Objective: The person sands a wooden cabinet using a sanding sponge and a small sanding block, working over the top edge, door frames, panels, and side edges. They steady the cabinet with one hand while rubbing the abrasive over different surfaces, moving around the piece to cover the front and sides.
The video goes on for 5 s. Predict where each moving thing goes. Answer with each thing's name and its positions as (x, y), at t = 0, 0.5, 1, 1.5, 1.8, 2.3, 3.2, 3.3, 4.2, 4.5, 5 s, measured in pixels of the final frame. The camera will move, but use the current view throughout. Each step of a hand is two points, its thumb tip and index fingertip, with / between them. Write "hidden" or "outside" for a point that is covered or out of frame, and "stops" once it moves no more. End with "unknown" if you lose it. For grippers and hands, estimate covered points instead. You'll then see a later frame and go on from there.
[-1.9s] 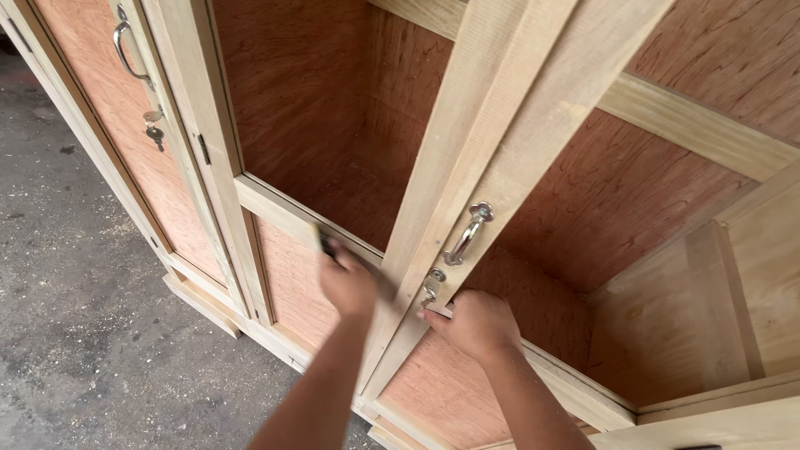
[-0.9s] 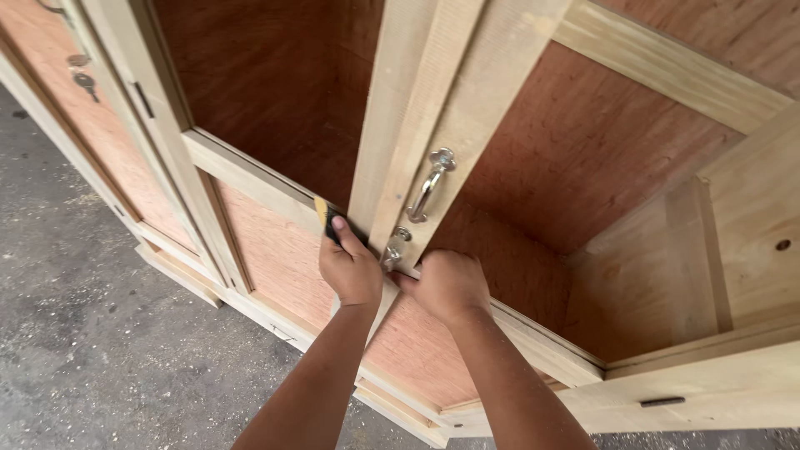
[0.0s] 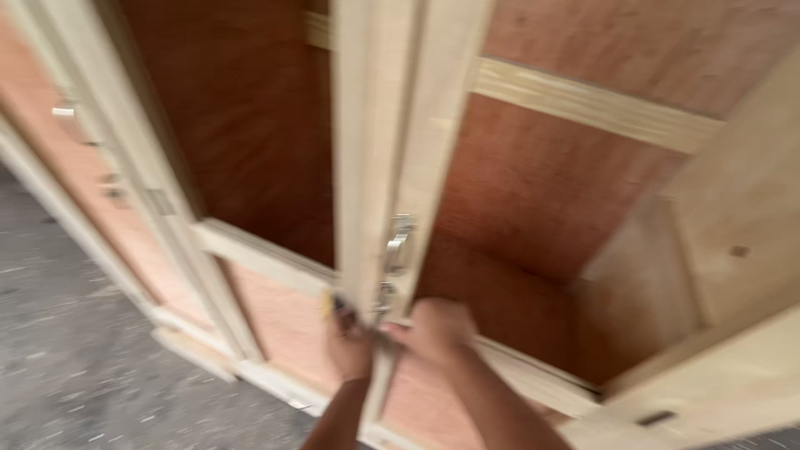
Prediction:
folded yellow and black sandpaper: (336, 306) (334, 316) (342, 242) (347, 69) (340, 155) (324, 75) outside (338, 82) (204, 88) outside (251, 245)
left hand: (347, 298)/(345, 289) (347, 310)/(349, 310) (363, 257)/(357, 263) (370, 112)/(357, 113) (343, 152)/(334, 119) (339, 70)/(359, 92) outside (346, 69)/(354, 76) (196, 77)/(208, 55) (184, 15)/outside (293, 249)/(295, 248)
right hand: (385, 332)/(424, 340) (385, 332)/(426, 341) (384, 332)/(421, 335) (383, 331)/(421, 335) (383, 328)/(415, 328) (398, 247)/(406, 212) (418, 88)/(448, 102) (423, 91)/(472, 79) (250, 142)/(247, 101) (270, 204)/(289, 193) (307, 291)/(344, 241)

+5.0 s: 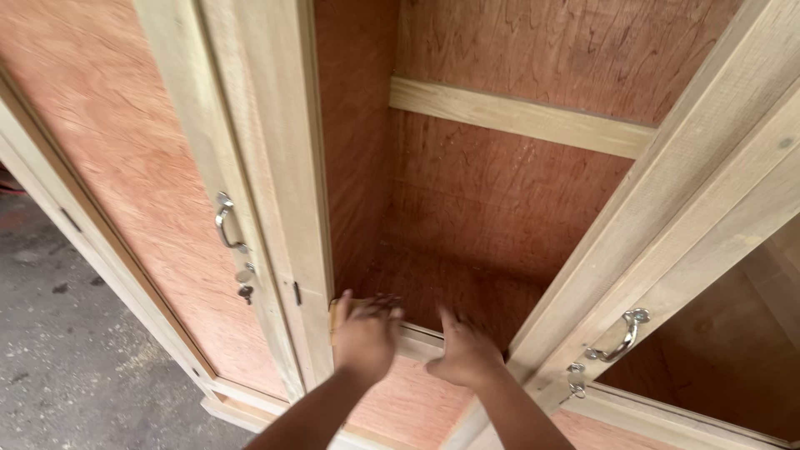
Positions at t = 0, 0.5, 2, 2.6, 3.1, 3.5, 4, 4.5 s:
folded yellow and black sandpaper: (350, 315) (403, 326) (255, 82) (291, 155) (401, 179) outside outside (353, 208)
left hand: (398, 316)/(391, 312) (431, 325)/(426, 325) (297, 95)/(320, 21) (288, 169)/(299, 161) (234, 105)/(256, 119) (250, 21)/outside (257, 29)/outside (266, 111)/(237, 49)
right hand: (424, 361)/(444, 301) (465, 296)/(461, 275) (366, 95)/(381, 84) (355, 198)/(382, 182) (381, 198)/(426, 151) (323, 70)/outside (325, 16)/outside (328, 230)/(318, 198)

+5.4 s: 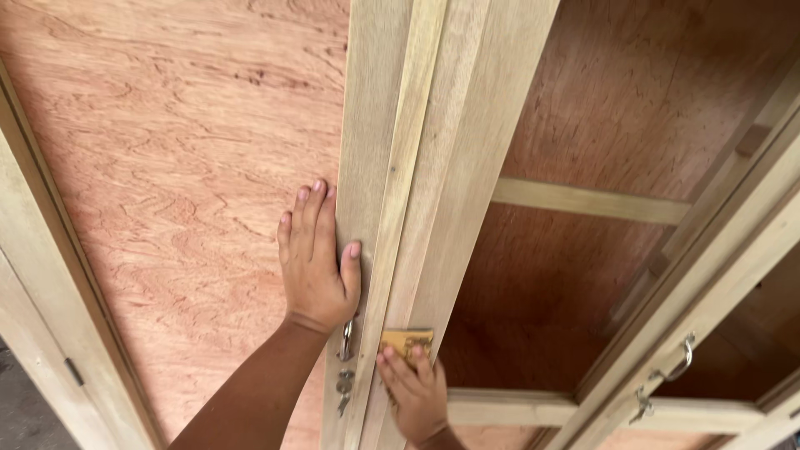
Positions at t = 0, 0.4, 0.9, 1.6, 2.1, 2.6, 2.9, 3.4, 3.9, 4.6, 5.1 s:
folded yellow and black sandpaper: (406, 346) (462, 256) (471, 152) (487, 112) outside outside outside outside outside (386, 168) (375, 315)
left hand: (352, 242)/(328, 193) (355, 242)/(331, 194) (363, 241)/(342, 192) (366, 241)/(346, 193) (361, 244)/(338, 193) (363, 237)/(339, 184) (364, 237)/(338, 184) (391, 34)/outside outside (337, 78)/(346, 41) (350, 339)/(368, 294)
right hand: (390, 366)/(373, 338) (431, 288)/(428, 287) (433, 191)/(431, 145) (462, 160)/(454, 115) outside outside outside outside outside (395, 215)/(367, 171) (366, 326)/(365, 321)

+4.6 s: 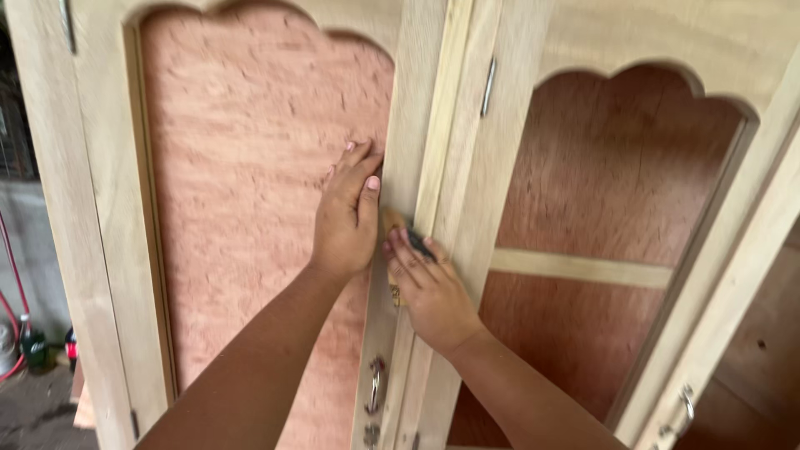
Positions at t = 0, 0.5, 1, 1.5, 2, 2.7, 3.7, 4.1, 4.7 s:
folded yellow and black sandpaper: (405, 244) (398, 372) (353, 137) (335, 269) (332, 449) (342, 436) outside outside (394, 394)
left hand: (371, 180)/(377, 155) (376, 393)/(391, 351) (362, 169)/(346, 117) (348, 275)/(346, 255) (341, 435)/(333, 423) (344, 416)/(346, 407) outside outside/(392, 449) (400, 409)/(398, 396)
right hand: (413, 282)/(390, 247) (390, 383)/(388, 378) (404, 283)/(420, 225) (396, 286)/(412, 236) (398, 305)/(409, 259) (406, 403)/(403, 351) outside/(436, 428) outside/(433, 428) outside/(435, 416)

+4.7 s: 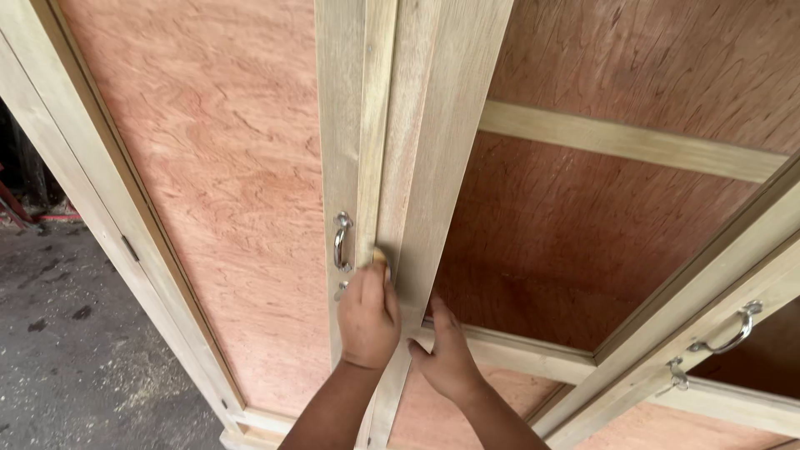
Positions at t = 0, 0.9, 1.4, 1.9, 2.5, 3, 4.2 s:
folded yellow and black sandpaper: (379, 257) outside (419, 36) (391, 185) (423, 98) (124, 83) outside
left hand: (383, 273)/(383, 260) (426, 33)/(430, 29) (423, 73)/(417, 46) (403, 189)/(400, 175) (419, 116)/(421, 104) (160, 107)/(147, 60) outside
right hand: (411, 336)/(435, 288) (444, 146)/(426, 147) (447, 151)/(456, 155) (461, 145)/(471, 127) (421, 138)/(484, 101) (316, 100)/(347, 29) (325, 117)/(350, 48)

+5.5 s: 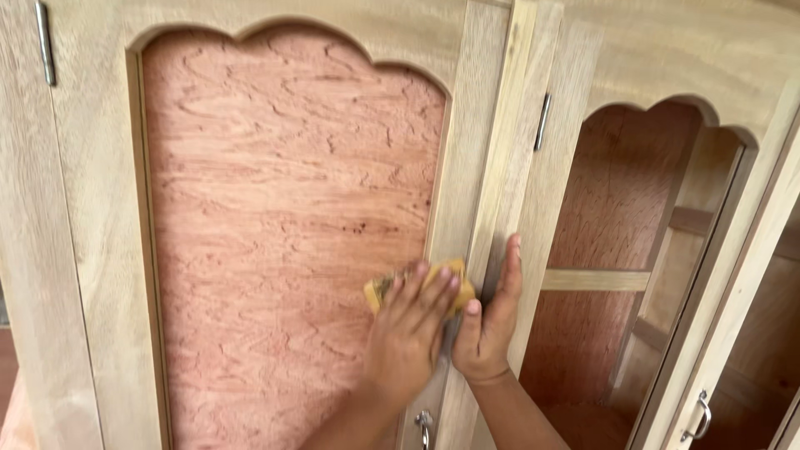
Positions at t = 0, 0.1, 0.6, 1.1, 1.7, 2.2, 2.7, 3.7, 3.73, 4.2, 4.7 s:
folded yellow and black sandpaper: (420, 289) (426, 224) (411, 305) (418, 260) (434, 163) (373, 387) (254, 316) (225, 192) (218, 208) (228, 166) (238, 365)
left hand: (441, 296)/(459, 259) (449, 248)/(462, 210) (426, 317)/(421, 280) (426, 292)/(421, 258) (448, 203)/(456, 170) (356, 409)/(360, 398) (226, 298)/(241, 319) (146, 207)/(98, 139) (147, 208)/(100, 140) (137, 202)/(84, 134) (113, 291)/(86, 244)
right hand: (475, 296)/(519, 245) (471, 297)/(515, 246) (473, 302)/(511, 251) (481, 310)/(509, 259) (501, 341)/(522, 293) (432, 373)/(463, 315) (236, 347)/(276, 295) (217, 212)/(230, 171) (210, 226)/(221, 185) (219, 207)/(228, 171) (187, 415)/(240, 365)

